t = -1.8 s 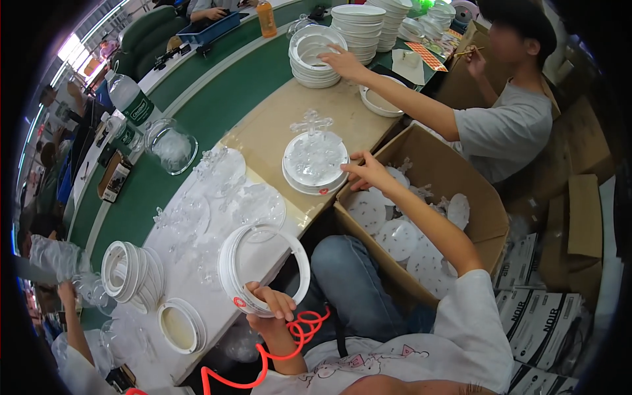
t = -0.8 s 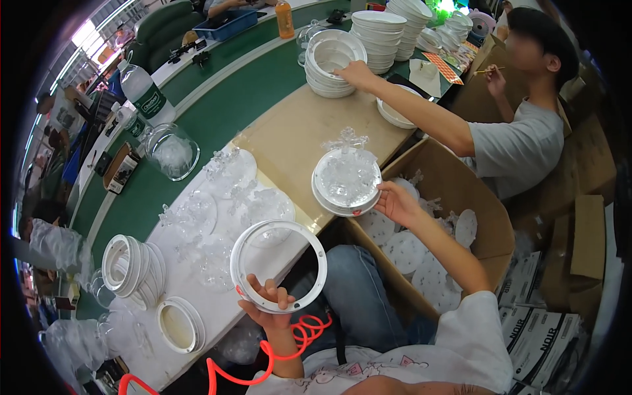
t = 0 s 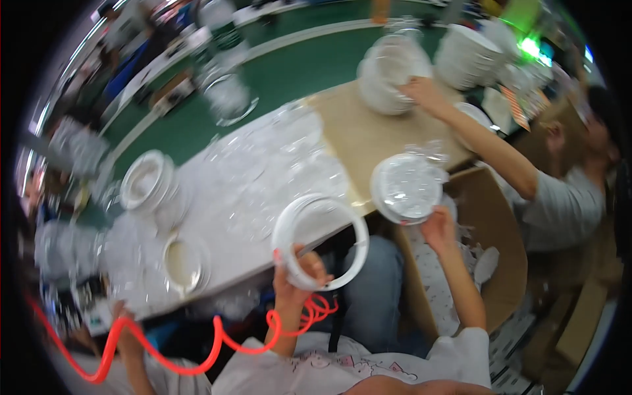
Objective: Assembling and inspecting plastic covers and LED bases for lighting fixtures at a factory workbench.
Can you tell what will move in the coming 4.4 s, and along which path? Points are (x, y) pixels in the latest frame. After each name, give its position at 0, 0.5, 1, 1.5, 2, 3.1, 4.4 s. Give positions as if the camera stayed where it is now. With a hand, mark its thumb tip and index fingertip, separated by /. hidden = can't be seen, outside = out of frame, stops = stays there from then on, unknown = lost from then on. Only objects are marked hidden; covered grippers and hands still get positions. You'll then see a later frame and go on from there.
white plastic ring base: (320, 242) (318, 244) (316, 245) (314, 261) (318, 304) (313, 318) (315, 266)
white base with crystal ornament: (407, 188) (397, 182) (406, 188) (427, 188) (270, 235) (170, 267) (126, 306)
left hand: (270, 263)/(296, 240) (282, 263)/(312, 236) (287, 263)/(314, 238) (287, 273)/(320, 252) (310, 313)/(340, 301) (311, 325)/(337, 311) (275, 278)/(333, 273)
right hand: (435, 207)/(426, 196) (424, 198)/(416, 188) (432, 205)/(425, 192) (460, 211)/(449, 195) (354, 220)/(338, 198) (195, 252)/(194, 246) (331, 236)/(315, 211)

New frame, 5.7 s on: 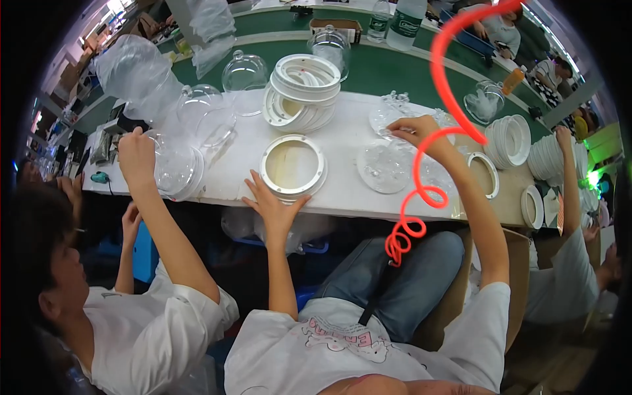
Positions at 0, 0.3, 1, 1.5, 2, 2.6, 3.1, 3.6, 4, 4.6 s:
white plastic ring base: (294, 168) (316, 172) (305, 167) (305, 167) (347, 176) stops
clear crystal ornament disc: (386, 163) (350, 152) (366, 142) (346, 156) (349, 165) (341, 158) (340, 163) (337, 169) (342, 163) (351, 164)
left hand: (309, 195)/(252, 173) (331, 205)/(280, 174) (324, 207)/(308, 176) (333, 215)/(299, 161) (347, 206)/(311, 163) (334, 190)/(323, 185) (329, 194)/(325, 193) (322, 194)/(319, 191) (335, 216)/(336, 224) (345, 205)/(310, 169)
right hand: (395, 133)/(392, 128) (375, 111)/(371, 103) (399, 105)/(396, 99) (364, 115)/(361, 108) (362, 124)/(361, 118) (372, 112)/(374, 109) (377, 120)/(375, 114) (379, 128)/(372, 121) (392, 123)/(383, 117) (367, 125)/(368, 119)

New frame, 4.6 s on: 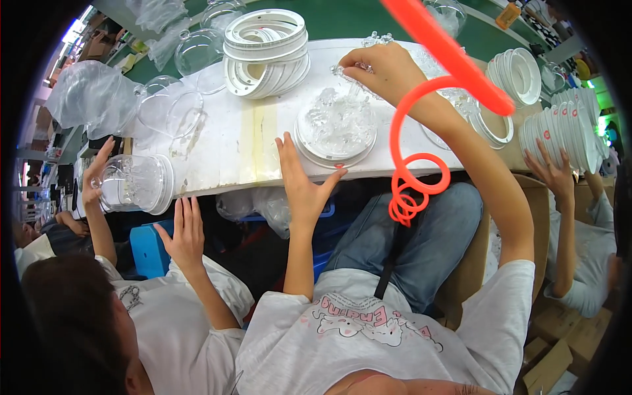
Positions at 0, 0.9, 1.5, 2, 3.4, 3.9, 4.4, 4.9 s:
white plastic ring base: (336, 133) (333, 133) (334, 132) (331, 133) (334, 130) (310, 135) (267, 136) (267, 136)
clear crystal ornament disc: (338, 120) (334, 123) (332, 123) (330, 123) (336, 121) (310, 128) (262, 131) (262, 131)
left hand: (340, 168)/(290, 135) (343, 165)/(296, 134) (342, 165)/(294, 137) (340, 165)/(294, 135) (340, 163)/(299, 133) (314, 169)/(278, 144) (261, 187)/(235, 180) (319, 193)/(300, 175)
right hand: (349, 72)/(348, 65) (338, 75)/(339, 70) (329, 74)/(327, 67) (321, 77)/(316, 71) (323, 82)/(320, 75) (365, 136)/(344, 116) (387, 87)/(379, 75) (280, 52)/(276, 43)

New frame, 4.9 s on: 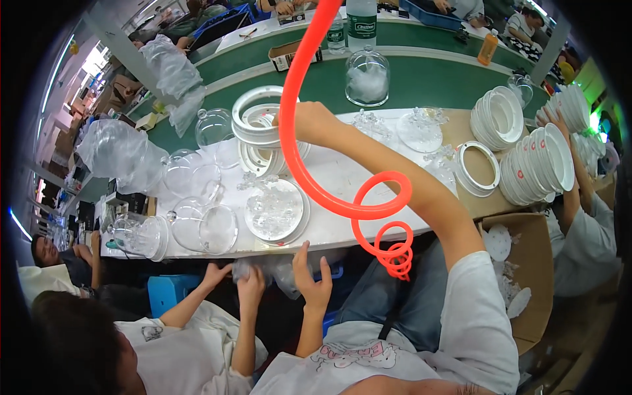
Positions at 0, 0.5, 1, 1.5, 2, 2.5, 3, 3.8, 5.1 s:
white plastic ring base: (265, 113) (360, 181) (356, 184) (362, 188) (361, 182) (374, 186) (374, 186) (367, 195) (368, 196)
clear crystal ornament disc: (371, 128) (371, 128) (371, 128) (371, 128) (369, 127) (358, 140) (369, 165) (368, 184) (369, 187)
left hand: (322, 258)/(305, 244) (347, 241)/(320, 223) (370, 225)/(344, 197) (369, 230)/(339, 204) (368, 222)/(336, 191) (356, 167)/(339, 148) (330, 170)/(340, 164) (370, 226)/(320, 180) (372, 228)/(335, 181)
right hand: (283, 136)/(279, 127) (384, 217)/(380, 204) (355, 181)/(346, 173) (357, 180)/(354, 169) (363, 102)/(369, 92) (360, 95)/(369, 91) (373, 131)/(370, 118) (369, 153)/(374, 142) (373, 154)/(379, 147)

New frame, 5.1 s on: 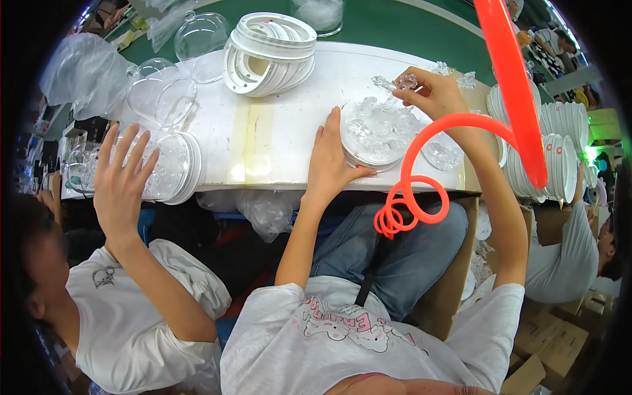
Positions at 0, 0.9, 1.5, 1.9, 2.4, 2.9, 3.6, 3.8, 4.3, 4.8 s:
white plastic ring base: (378, 139) (377, 138) (376, 137) (375, 137) (373, 138) (375, 137) (370, 137) (377, 135) (361, 135) (256, 156)
clear crystal ornament disc: (380, 128) (378, 128) (377, 128) (378, 127) (375, 130) (377, 128) (369, 128) (376, 127) (361, 128) (251, 150)
right hand: (397, 94)/(404, 88) (392, 94)/(394, 83) (394, 95)/(395, 85) (397, 92)/(399, 84) (396, 98)/(398, 89) (391, 97)/(391, 85) (485, 117)/(484, 100) (505, 116)/(503, 104) (404, 146)/(397, 125) (296, 61)/(292, 31)

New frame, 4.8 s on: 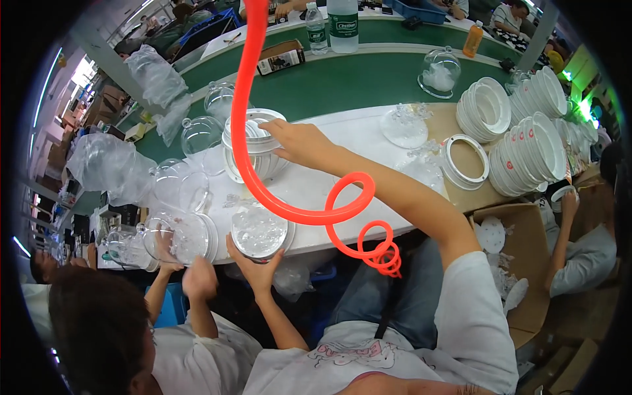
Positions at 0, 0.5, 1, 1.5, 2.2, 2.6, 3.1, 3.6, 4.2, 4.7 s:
white plastic ring base: (255, 130) (255, 118) (347, 170) (352, 180) (348, 184) (322, 168) (332, 169) (340, 180) stops
clear crystal ornament disc: (405, 125) (405, 125) (405, 125) (405, 125) (406, 128) (403, 126) (401, 126) (395, 112) (313, 167) (344, 159)
left hand: (284, 251)/(229, 235) (291, 257)/(234, 250) (246, 315)/(292, 235) (292, 351)/(337, 268) (353, 219)/(350, 208) (336, 194)/(333, 181) (345, 195)/(347, 181) (337, 206)/(332, 180) (303, 180)/(318, 164) (306, 187)/(292, 175)
right hand: (277, 149)/(267, 124) (273, 136)/(271, 127) (373, 187)/(370, 180) (387, 195)/(380, 190) (408, 118)/(408, 105) (408, 123)/(410, 112) (410, 124)/(408, 113) (407, 103)/(406, 95) (327, 155)/(316, 118) (354, 130)/(349, 120)

